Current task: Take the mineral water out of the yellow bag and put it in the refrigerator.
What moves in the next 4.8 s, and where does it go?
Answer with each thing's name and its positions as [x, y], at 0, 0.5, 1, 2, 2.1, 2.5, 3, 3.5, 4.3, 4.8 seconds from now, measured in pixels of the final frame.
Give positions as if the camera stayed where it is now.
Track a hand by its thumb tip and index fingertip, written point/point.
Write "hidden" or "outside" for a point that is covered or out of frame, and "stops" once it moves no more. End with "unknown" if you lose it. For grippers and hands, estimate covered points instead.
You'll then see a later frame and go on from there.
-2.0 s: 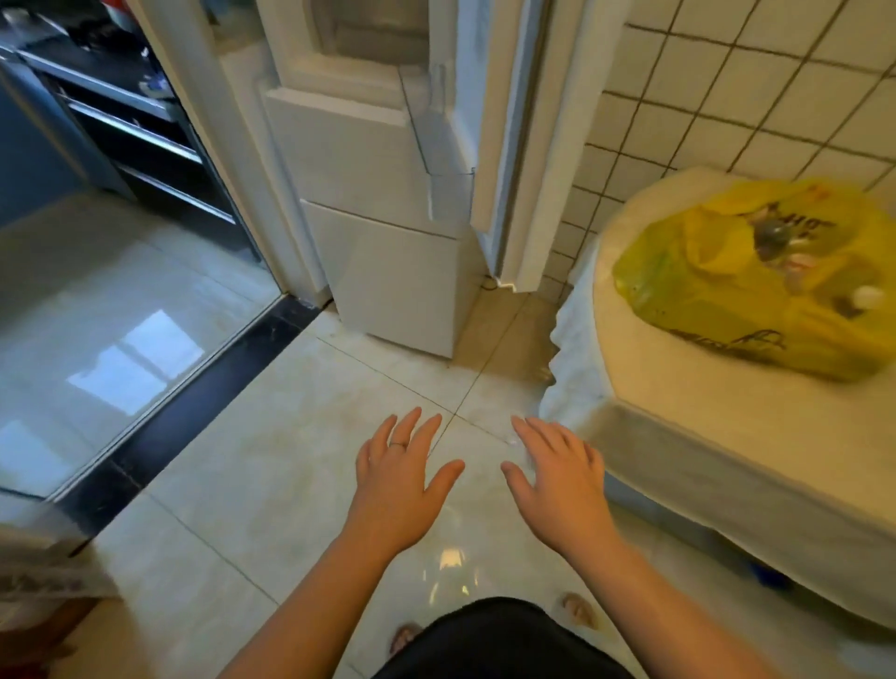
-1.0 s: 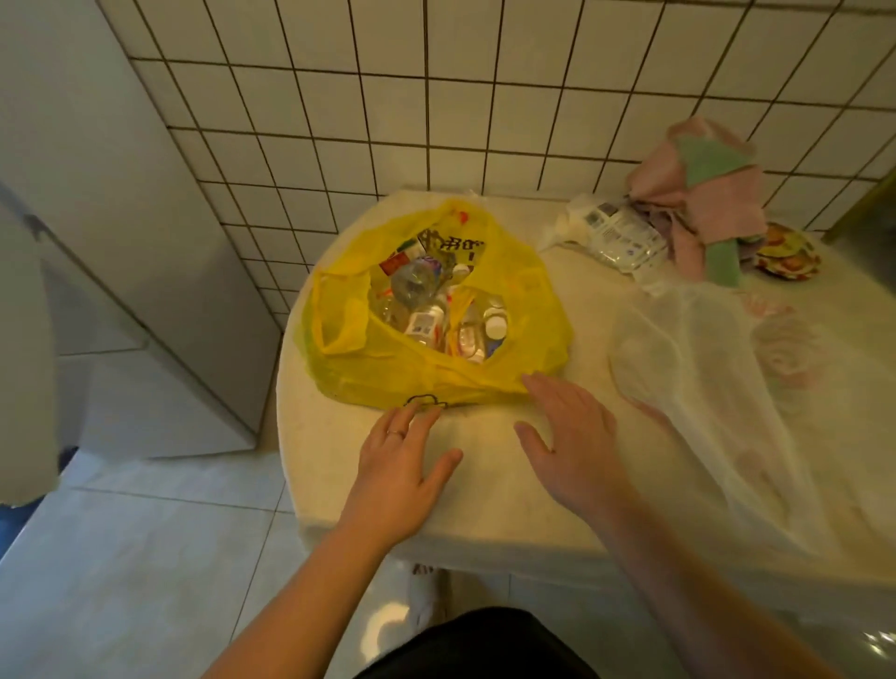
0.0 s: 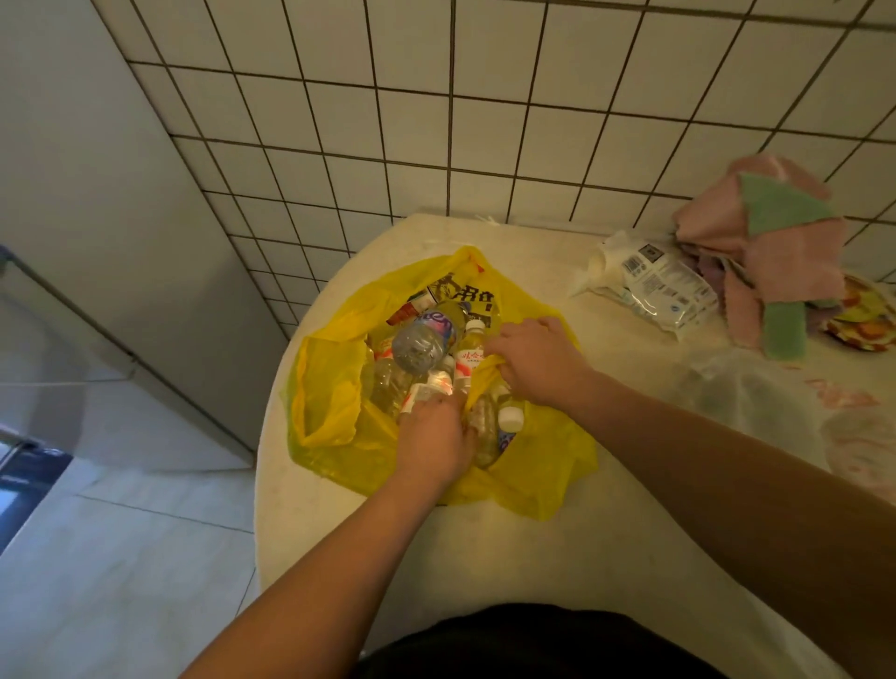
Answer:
yellow plastic bag: [437, 385] [451, 389] [463, 392] [451, 385] stops
clear water bottle with red-and-white label: hidden [510, 362] [510, 362] [510, 362] [510, 362] [510, 359] [509, 348] [513, 347] [492, 537] outside
clear water bottle with red-and-white label: hidden hidden [551, 394] [551, 394] [551, 394] [551, 382] [566, 377] [588, 389] [586, 441] outside
left hand: [473, 417]/[462, 400] [562, 451]/[553, 440] [647, 508]/[626, 454] [515, 440]/[520, 400] [513, 442]/[524, 402] [510, 428]/[526, 404] [519, 373]/[520, 350] [527, 370]/[527, 346] [514, 479]/[504, 463] outside
right hand: [499, 361]/[480, 344] [610, 368]/[591, 371] [636, 396]/[625, 401] [583, 459]/[541, 419] [579, 464]/[541, 409] [534, 437]/[580, 368] [569, 401]/[586, 363] [599, 403]/[586, 403] [604, 509]/[577, 452] outside

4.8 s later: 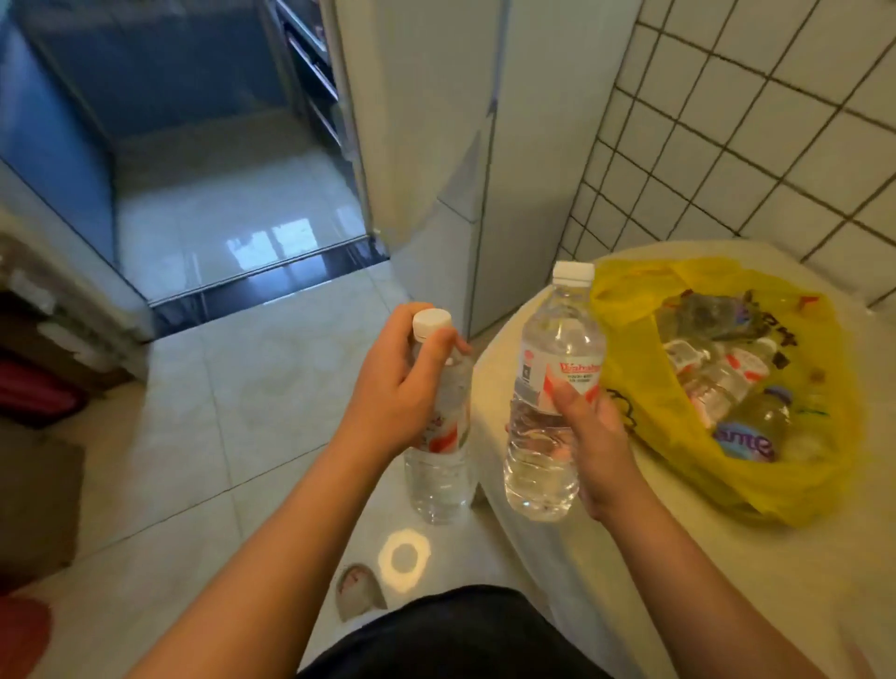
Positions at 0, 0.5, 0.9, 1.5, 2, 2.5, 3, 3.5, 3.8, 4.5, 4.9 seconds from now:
clear water bottle with red-and-white label: [438, 420] [89, 321] [36, 217] [87, 74] outside outside outside outside outside outside outside
clear water bottle with red-and-white label: [554, 395] [228, 279] [148, 191] [155, 64] outside outside outside outside outside outside outside
left hand: [448, 322]/[453, 327] [66, 242]/[95, 252] [13, 160]/[36, 176] [73, 25]/[87, 43] outside outside outside outside outside outside outside
right hand: [549, 379]/[539, 362] [205, 277]/[239, 272] [127, 186]/[164, 194] [148, 54]/[182, 78] outside/[246, 10] outside outside outside outside outside outside

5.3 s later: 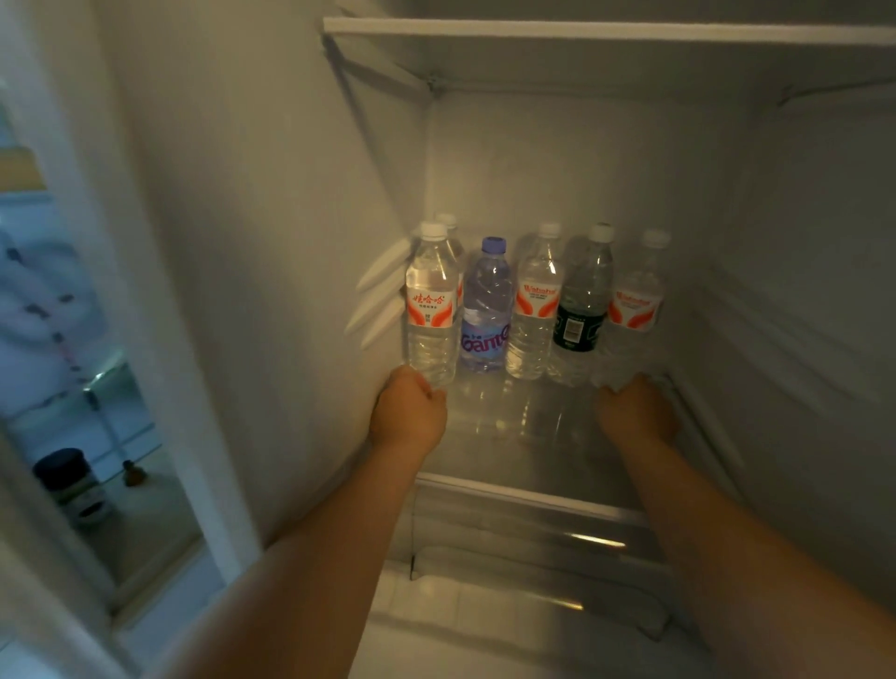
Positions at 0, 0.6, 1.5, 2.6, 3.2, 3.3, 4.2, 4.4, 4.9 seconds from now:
left hand: [441, 389]/[428, 389] [426, 579]/[419, 489] unknown
right hand: [603, 380]/[622, 389] [506, 519]/[523, 469] unknown

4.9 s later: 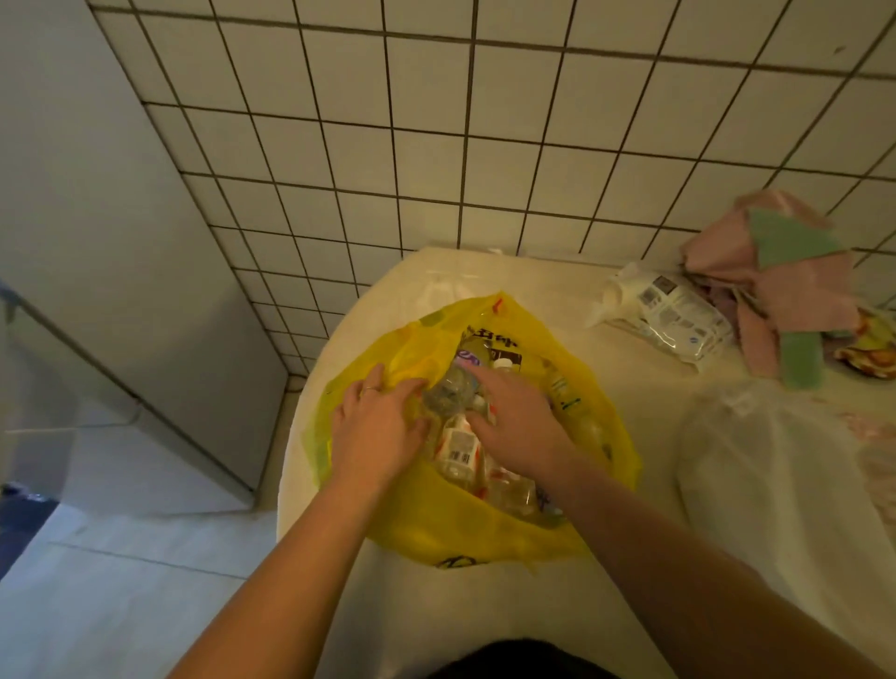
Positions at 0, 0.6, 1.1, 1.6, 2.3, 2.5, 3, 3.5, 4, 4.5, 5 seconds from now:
clear water bottle with red-and-white label: hidden [388, 406] [388, 406] [386, 410] [362, 376] [366, 411] [422, 589] outside hidden hidden hidden
blue-capped water bottle with blue label: [456, 384] [451, 381] [446, 380] [466, 371] [522, 377] [549, 402] [609, 553] outside outside hidden outside
left hand: [429, 416]/[424, 376] [342, 402]/[340, 386] [424, 433]/[384, 386] [422, 426]/[367, 395] [346, 365]/[298, 358] [325, 402]/[300, 422] [427, 639]/[440, 603] outside unknown
right hand: [467, 411]/[464, 359] [454, 387]/[452, 349] [429, 407]/[444, 352] [449, 403]/[450, 358] [565, 382]/[574, 363] [565, 443]/[587, 410] [674, 622]/[550, 538] outside unknown

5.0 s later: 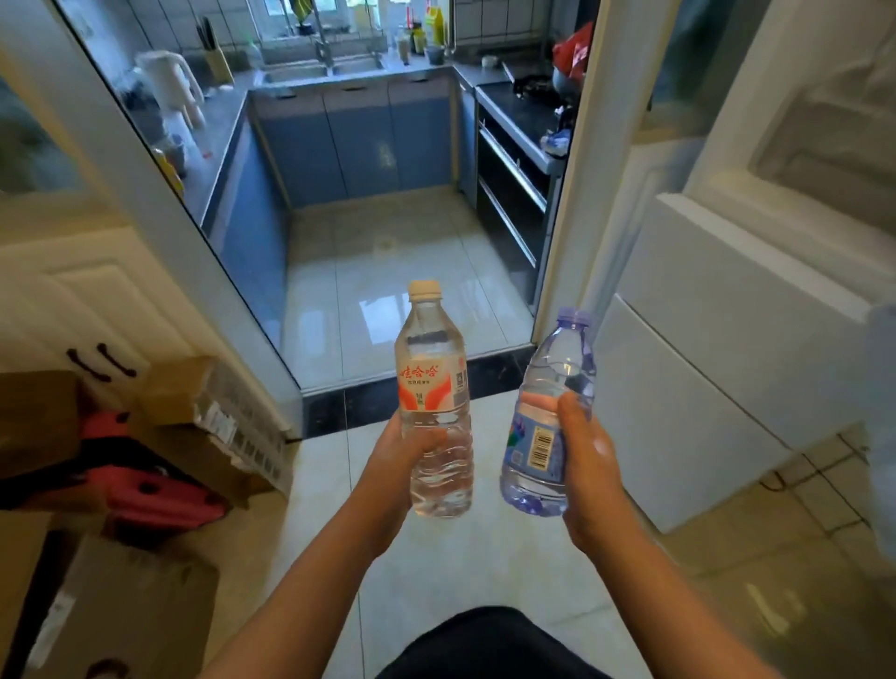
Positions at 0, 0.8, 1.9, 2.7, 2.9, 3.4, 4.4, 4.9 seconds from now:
clear water bottle with red-and-white label: [434, 400] [611, 210] outside outside outside outside outside outside
blue-capped water bottle with blue label: [550, 416] [673, 218] outside outside outside outside outside outside
left hand: [452, 419]/[448, 415] [608, 221]/[615, 214] outside outside outside outside outside [832, 129]/[842, 91]
right hand: [566, 401]/[539, 396] [677, 209]/[671, 226] outside outside outside outside outside [864, 123]/outside

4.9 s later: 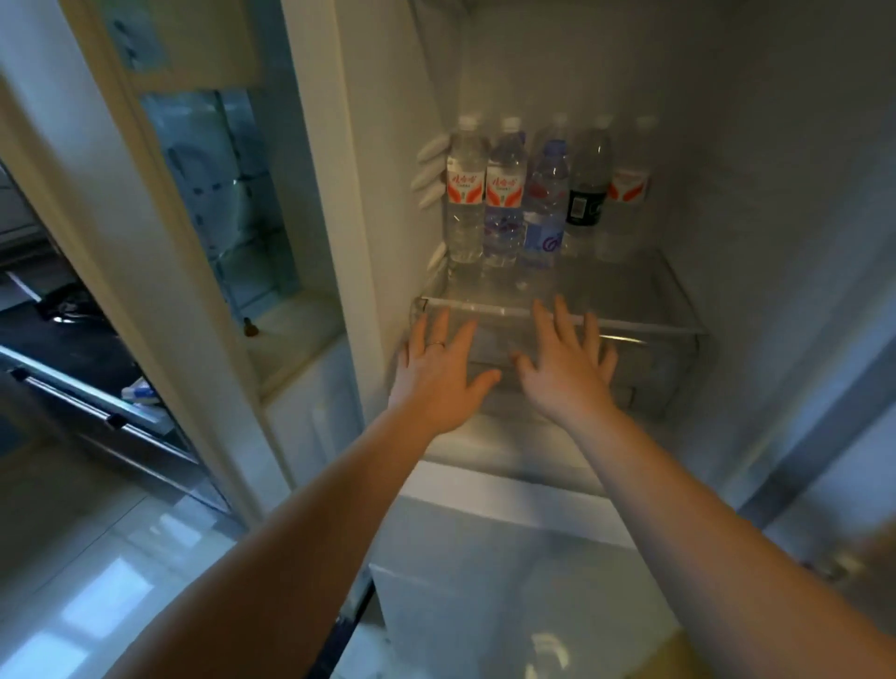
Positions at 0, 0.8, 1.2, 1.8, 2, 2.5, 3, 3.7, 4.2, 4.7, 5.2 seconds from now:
left hand: [496, 368]/[468, 315] outside outside unknown
right hand: [517, 349]/[539, 298] outside outside unknown

